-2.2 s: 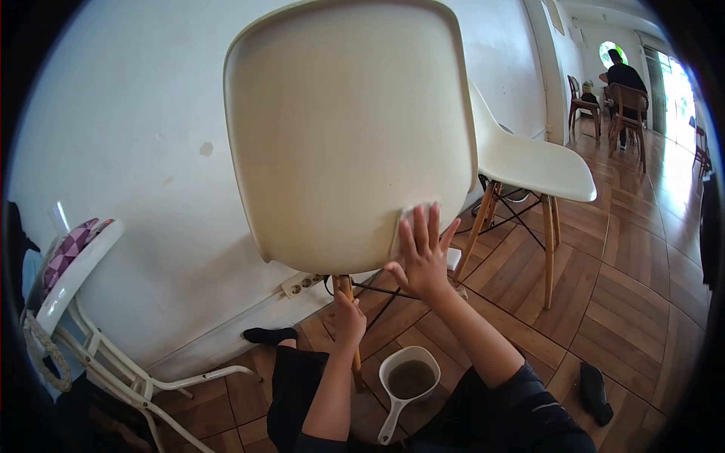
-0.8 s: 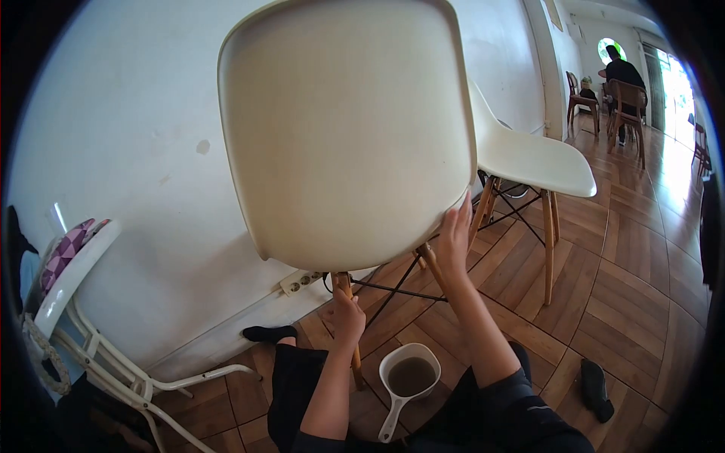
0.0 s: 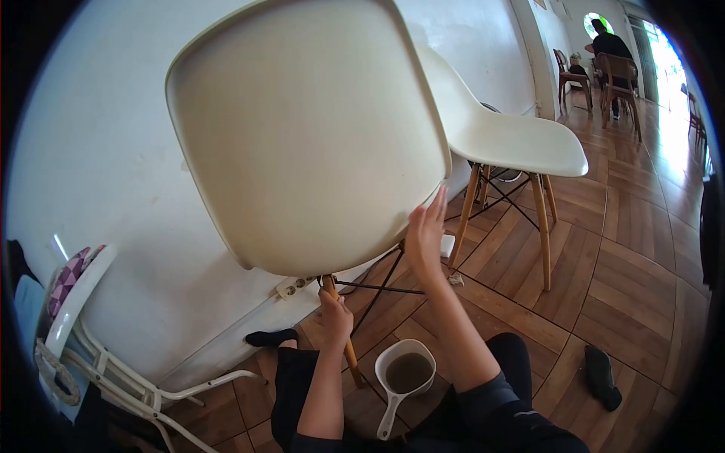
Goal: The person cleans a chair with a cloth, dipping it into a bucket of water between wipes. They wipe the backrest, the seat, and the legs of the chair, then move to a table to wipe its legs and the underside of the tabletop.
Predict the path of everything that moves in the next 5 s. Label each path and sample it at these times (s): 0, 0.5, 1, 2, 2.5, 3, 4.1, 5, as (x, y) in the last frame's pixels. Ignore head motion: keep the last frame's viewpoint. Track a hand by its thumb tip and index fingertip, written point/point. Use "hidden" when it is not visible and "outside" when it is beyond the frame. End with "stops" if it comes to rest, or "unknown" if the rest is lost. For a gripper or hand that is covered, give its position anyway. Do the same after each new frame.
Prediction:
white cleaning cloth: (434, 197) (419, 165) (397, 236) (438, 203) (379, 261) (356, 293) (388, 262) (394, 284)
right hand: (420, 204)/(442, 184) (398, 189)/(422, 156) (360, 258)/(401, 230) (439, 204)/(440, 194) (351, 262)/(394, 247) (356, 307)/(353, 281) (390, 284)/(382, 248) (405, 298)/(393, 270)

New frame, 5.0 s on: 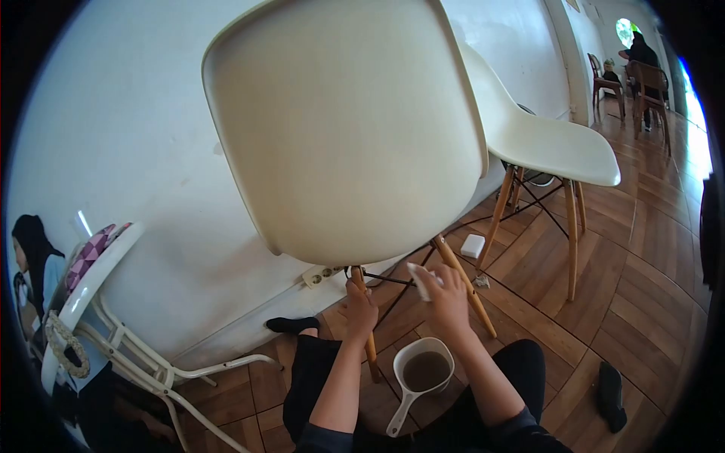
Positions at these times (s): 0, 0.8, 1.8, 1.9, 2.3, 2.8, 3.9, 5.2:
white cleaning cloth: (423, 280) (486, 290) (489, 290) (490, 289) (500, 283) (538, 177) (257, 90) (264, 110)
cream plastic chair with wooden legs: (353, 147) (340, 150) (346, 150) (345, 147) (352, 145) (360, 135) (370, 133) (369, 137)
left hand: (368, 289)/(353, 278) (369, 318)/(351, 307) (399, 340)/(380, 321) (391, 335)/(371, 316) (355, 306)/(328, 291) (262, 235)/(238, 216) (258, 232)/(243, 211) (262, 237)/(238, 218)
right hand: (433, 295)/(423, 266) (494, 289)/(490, 284) (498, 288)/(493, 285) (499, 285)/(493, 281) (522, 277)/(506, 269) (563, 211)/(560, 151) (285, 156)/(260, 114) (293, 171)/(266, 128)

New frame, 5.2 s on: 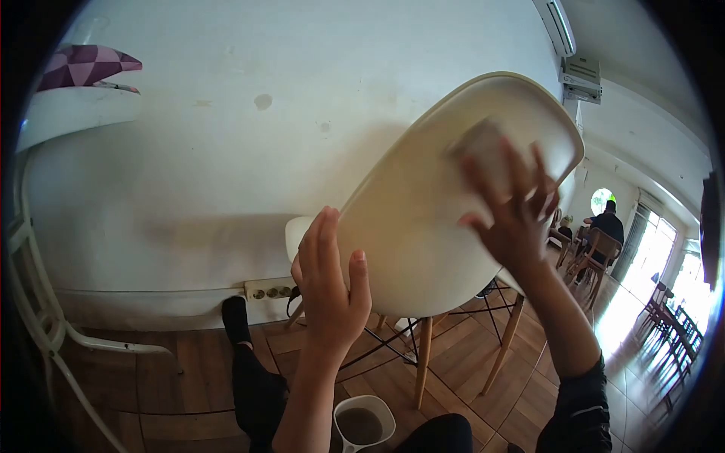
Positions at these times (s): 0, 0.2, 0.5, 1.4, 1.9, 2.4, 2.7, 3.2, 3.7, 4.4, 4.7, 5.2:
white cleaning cloth: (483, 153) (501, 121) (451, 145) (415, 158) (434, 156) (561, 151) (488, 117) (383, 205) (435, 143) (428, 153) (348, 272) (505, 111)
left hand: (360, 251)/(333, 210) (359, 253)/(332, 210) (361, 255)/(337, 214) (355, 255)/(330, 215) (350, 255)/(326, 215) (359, 261)/(339, 222) (360, 261)/(339, 222) (353, 264)/(330, 223) (355, 263)/(337, 225) (273, 249)/(257, 213) (293, 256)/(278, 219) (318, 259)/(302, 219)
right hand: (458, 217)/(464, 163) (475, 193)/(481, 142) (441, 206)/(447, 155) (419, 193)/(420, 155) (412, 213)/(418, 160) (537, 164)/(555, 132) (462, 165)/(471, 122) (396, 248)/(380, 216) (430, 196)/(423, 158) (407, 208)/(405, 173) (335, 297)/(328, 279) (480, 156)/(483, 121)

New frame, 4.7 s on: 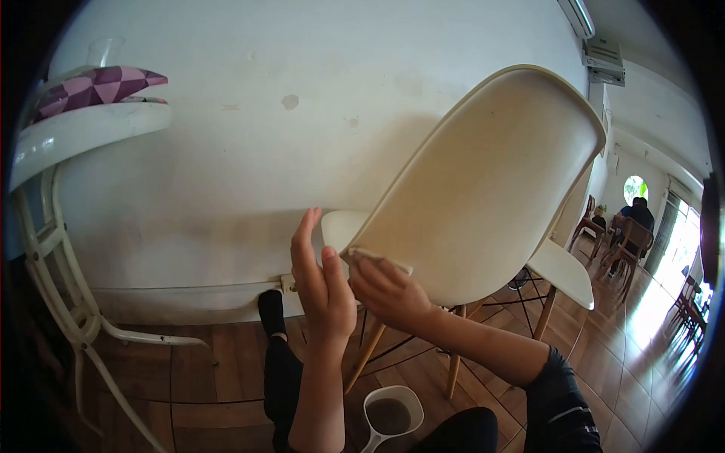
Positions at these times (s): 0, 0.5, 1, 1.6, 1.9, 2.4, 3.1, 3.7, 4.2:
white cleaning cloth: (381, 262) (522, 99) (584, 158) (575, 176) (528, 144) (560, 157) (578, 151) (428, 232) (463, 162)
left hand: (326, 246)/(311, 211) (349, 248)/(334, 210) (395, 260)/(380, 218) (399, 262)/(382, 222) (412, 265)/(395, 225) unknown
right hand: (367, 286)/(361, 268) (502, 144)/(501, 109) (580, 163)/(591, 143) (566, 187)/(580, 169) (511, 192)/(516, 149) (541, 180)/(546, 145) (563, 161)/(582, 139) (432, 256)/(413, 234) (449, 210)/(435, 171)

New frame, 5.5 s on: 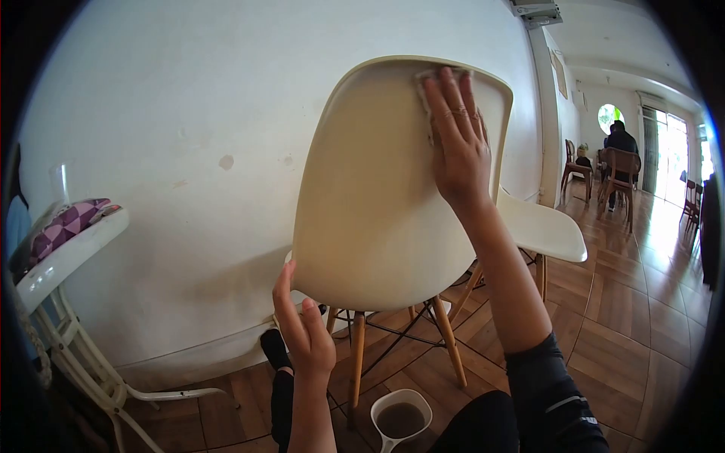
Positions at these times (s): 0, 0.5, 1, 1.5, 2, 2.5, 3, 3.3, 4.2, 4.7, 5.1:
white cleaning cloth: (444, 100) (499, 134) (484, 229) (469, 336) (483, 341) (497, 327) (493, 223) (503, 185) (505, 199) (505, 214) (494, 238)
cream plastic chair with wooden legs: (397, 198) (409, 198) (399, 195) (391, 190) (379, 197) (362, 192) (362, 181) (358, 179) (362, 178) (366, 182) (368, 183)
left hand: (306, 296)/(289, 262) (319, 295)/(303, 262) (366, 313)/(352, 287) (420, 340)/(413, 322) (411, 329)/(406, 318) (391, 348)/(390, 338) (401, 352)/(397, 340) stops
right hand: (438, 125)/(420, 85) (497, 142)/(503, 121) (484, 238)/(484, 225) (481, 335)/(475, 329) (494, 335)/(489, 329) (502, 327)/(501, 318) (481, 237)/(492, 214) (495, 209)/(497, 184) (488, 218)/(496, 192) (486, 230)/(494, 206) (475, 264)/(482, 231)

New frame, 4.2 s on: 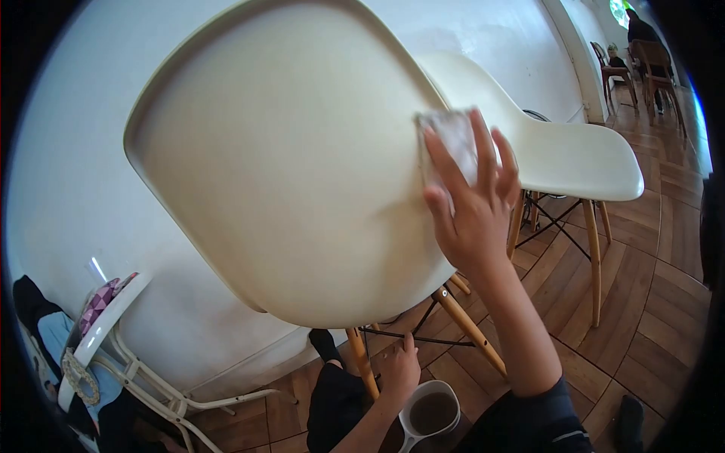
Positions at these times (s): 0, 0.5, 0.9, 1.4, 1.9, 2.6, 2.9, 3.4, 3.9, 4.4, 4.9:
white cleaning cloth: (450, 147) (466, 168) (463, 208) (377, 128) (479, 226) (464, 268) (469, 275) (475, 286) (494, 346) (472, 386) (477, 397)
cream plastic chair with wooden legs: (304, 176) (308, 178) (308, 180) (309, 182) (319, 185) (334, 195) (344, 202) (342, 207) (324, 250) stops
left hand: (415, 348)/(406, 334) (415, 348)/(406, 334) (415, 348)/(406, 333) (415, 348)/(407, 333) (417, 347)/(407, 332) (414, 347)/(406, 333) (414, 346)/(406, 332) (413, 351)/(404, 331) (409, 417)/(397, 399) (416, 439)/(407, 432) (415, 445)/(412, 443)
right hand: (424, 187)/(431, 141) (437, 202)/(446, 160) (431, 256)/(445, 201) (346, 240)/(360, 149) (463, 257)/(480, 209) (510, 256)/(471, 231) (503, 223)/(463, 212) (477, 285)/(478, 268) (499, 345)/(498, 336) (472, 385)/(475, 366) (477, 390)/(478, 378)

